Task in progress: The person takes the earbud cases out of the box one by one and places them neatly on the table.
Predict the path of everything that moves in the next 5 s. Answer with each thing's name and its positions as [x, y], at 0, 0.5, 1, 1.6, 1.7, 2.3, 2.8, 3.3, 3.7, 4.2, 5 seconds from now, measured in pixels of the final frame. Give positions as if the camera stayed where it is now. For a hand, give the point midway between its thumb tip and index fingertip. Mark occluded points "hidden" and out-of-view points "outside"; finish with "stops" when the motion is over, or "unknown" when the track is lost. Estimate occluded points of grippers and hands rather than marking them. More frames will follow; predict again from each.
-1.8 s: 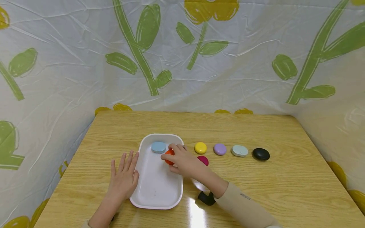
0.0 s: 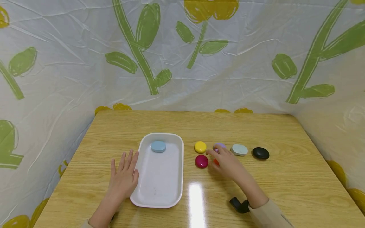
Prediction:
light blue oblong earbud case: [159, 146] [159, 146] [159, 146] [159, 146] [158, 146] [158, 147] [160, 148] [181, 147] [215, 151] [239, 161] [239, 166]
right hand: [214, 159] [182, 148] [162, 150] [158, 151] [157, 151] [160, 153] [161, 155] [184, 153] [217, 155] [241, 165] [242, 170]

